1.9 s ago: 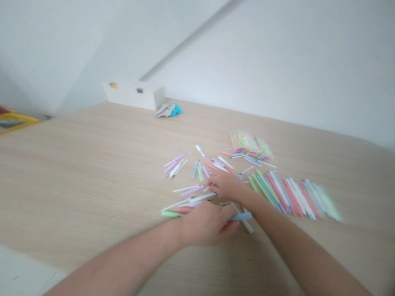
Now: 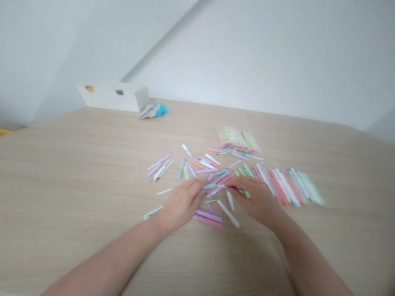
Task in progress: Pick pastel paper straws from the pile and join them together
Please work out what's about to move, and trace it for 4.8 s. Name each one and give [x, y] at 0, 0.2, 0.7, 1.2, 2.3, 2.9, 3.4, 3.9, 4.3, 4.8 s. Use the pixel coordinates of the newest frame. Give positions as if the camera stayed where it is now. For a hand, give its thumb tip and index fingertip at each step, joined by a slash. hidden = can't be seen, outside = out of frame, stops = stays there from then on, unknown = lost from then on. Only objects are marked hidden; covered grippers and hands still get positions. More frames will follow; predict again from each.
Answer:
light blue pen barrel: [209, 187] [212, 190] [210, 201] [206, 196] [213, 208] hidden hidden hidden hidden hidden
white pen refill: [221, 186] [222, 188] [220, 189] [219, 189] [220, 202] [241, 247] [240, 244] [240, 249] [242, 253] [241, 255]
left hand: [204, 191]/[210, 184] [205, 195]/[213, 186] [210, 205]/[215, 197] [207, 199]/[214, 194] [214, 214]/[220, 204] [227, 257]/[226, 253] [226, 253]/[223, 248] [227, 255]/[222, 251] [226, 262]/[222, 257] [224, 264]/[220, 261]
right hand: [232, 188]/[224, 186] [227, 191]/[221, 192] [217, 203]/[214, 199] [233, 186]/[229, 185] [226, 194]/[226, 194] [230, 186]/[222, 185] [212, 185]/[204, 187] [218, 180]/[209, 179] [221, 193]/[216, 194] [227, 195]/[221, 197]

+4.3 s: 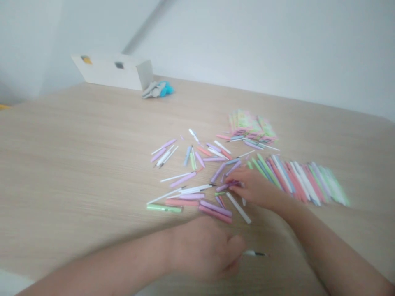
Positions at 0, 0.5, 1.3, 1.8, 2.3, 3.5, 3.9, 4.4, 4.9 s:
white pen refill: [254, 253] [252, 255] [241, 224] [230, 193] [231, 196] [229, 197] [227, 190] [219, 179] [221, 182]
left hand: [236, 261]/[230, 255] [233, 263]/[229, 259] [229, 231]/[235, 230] [221, 199]/[232, 193] [221, 201]/[232, 196] [223, 203]/[234, 197] [227, 195]/[230, 200] [219, 183]/[226, 182] [222, 188]/[226, 188]
right hand: [231, 185]/[225, 186] [238, 188]/[230, 189] [236, 186]/[232, 184] [252, 190]/[247, 183] [249, 198]/[243, 194] [237, 199]/[233, 193] [253, 185]/[239, 184] [255, 180]/[244, 185] [249, 180]/[241, 186]

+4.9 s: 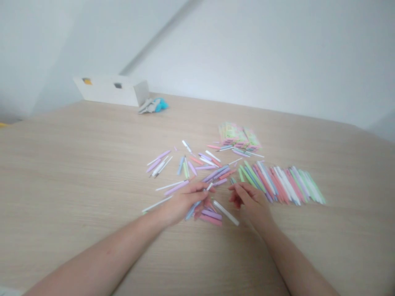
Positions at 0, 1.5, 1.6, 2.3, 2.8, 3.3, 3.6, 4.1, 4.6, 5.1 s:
light blue pen barrel: [194, 208] [194, 203] [193, 204] hidden hidden hidden [207, 199] [209, 200] [213, 203] [208, 199]
white pen refill: [210, 187] [208, 184] [208, 184] [215, 196] [215, 197] hidden hidden hidden hidden hidden
light blue pen tube: hidden [222, 167] [219, 169] [240, 183] [238, 186] [226, 193] [225, 194] [225, 195] [221, 201] [223, 196]
left hand: [211, 192]/[215, 193] [207, 185]/[214, 189] [208, 185]/[214, 190] [218, 199]/[218, 211] [220, 201]/[220, 212] [213, 201]/[224, 193] [215, 204]/[226, 193] [214, 204]/[229, 193] [210, 208]/[226, 197] [208, 203]/[222, 194]
right hand: [235, 184]/[229, 191] [221, 167]/[220, 168] [221, 171]/[220, 173] [242, 182]/[241, 177] [240, 185]/[239, 180] [226, 193]/[226, 189] [226, 194]/[227, 190] [224, 197]/[226, 195] [223, 193]/[225, 207] [227, 199]/[225, 194]

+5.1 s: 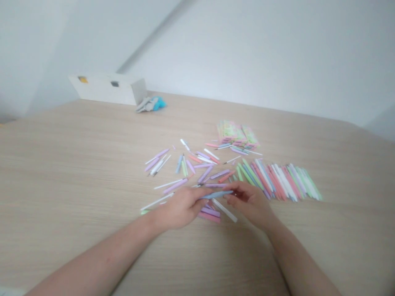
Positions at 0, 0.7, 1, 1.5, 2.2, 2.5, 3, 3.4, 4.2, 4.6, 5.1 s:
light blue pen barrel: [207, 197] [208, 198] [208, 197] [207, 197] [208, 197] [210, 198] [209, 189] [209, 190] [245, 168] [246, 171] [244, 172]
light blue pen tube: [221, 193] [220, 195] [222, 195] [222, 194] [221, 196] [222, 196] [222, 190] [221, 191] [252, 176] [251, 180] [249, 180]
left hand: [207, 201]/[221, 191] [207, 201]/[219, 192] [206, 201]/[218, 193] [206, 200]/[218, 191] [207, 201]/[218, 194] [206, 201]/[214, 194] [204, 192]/[207, 188] [202, 191]/[207, 188] [196, 185]/[203, 175] [195, 186]/[204, 178] [195, 189]/[205, 184]
right hand: [225, 196]/[223, 191] [225, 191]/[224, 200] [223, 196]/[221, 198] [222, 199]/[220, 192] [221, 200]/[217, 193] [221, 200]/[218, 199] [225, 192]/[223, 190] [224, 192]/[222, 192] [252, 180]/[252, 184] [251, 185]/[253, 188] [237, 187]/[237, 182]

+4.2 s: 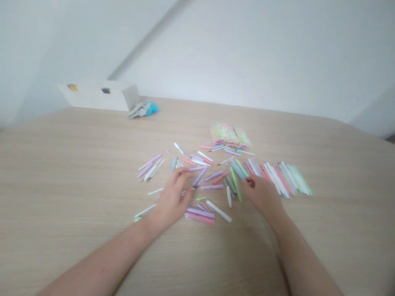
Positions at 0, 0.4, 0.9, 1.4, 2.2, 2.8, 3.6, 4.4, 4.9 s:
long white pen barrel: [218, 211] [218, 211] [218, 211] [218, 211] [218, 211] [218, 211] [209, 202] stops
short white pen tube: [229, 197] [229, 197] [229, 197] [221, 190] [219, 199] [219, 199] [230, 191] [218, 195] [206, 197]
pink pen barrel: [201, 218] [201, 218] [201, 218] [203, 216] [197, 200] [195, 198] hidden [188, 199] [188, 199]
purple pen barrel: [201, 213] [201, 213] [201, 213] [203, 211] [198, 196] [196, 194] [189, 195] stops
left hand: [189, 188]/[196, 178] [189, 189]/[197, 181] [189, 192]/[198, 187] [206, 221]/[206, 211] [198, 201]/[197, 197] [196, 199]/[196, 192] [202, 212]/[200, 215] [205, 218]/[208, 218] [205, 218]/[210, 216]
right hand: [244, 180]/[245, 183] [244, 184]/[246, 188] [230, 188]/[230, 183] [221, 195]/[219, 187] [224, 193]/[217, 187] [243, 240]/[232, 226] [228, 198]/[228, 193] [219, 197]/[221, 202] [214, 200]/[211, 191]

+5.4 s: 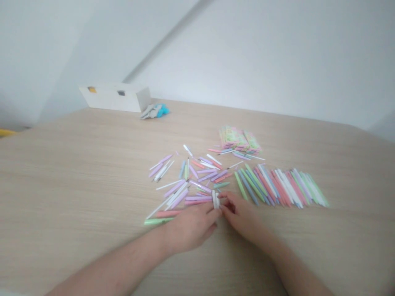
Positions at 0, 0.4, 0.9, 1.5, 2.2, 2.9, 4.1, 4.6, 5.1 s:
pink pen barrel: [197, 202] [197, 202] [197, 202] [197, 202] [197, 202] [197, 202] [197, 202] [197, 204] [208, 202]
coral pen tube: hidden hidden [207, 161] [207, 161] [216, 163] [216, 168] [205, 185] [208, 183] [208, 183]
left hand: [216, 225]/[219, 220] [216, 225]/[216, 223] [213, 222]/[217, 224] [214, 223]/[216, 225] [211, 227]/[213, 228] [212, 227]/[214, 228] [221, 257]/[216, 255] unknown
right hand: [224, 207]/[217, 200] [223, 208]/[215, 203] [223, 209]/[217, 206] [222, 200]/[218, 199] [217, 163]/[214, 163] [216, 165]/[217, 173] [204, 193]/[201, 195] [204, 204]/[204, 207] [216, 200]/[217, 206]

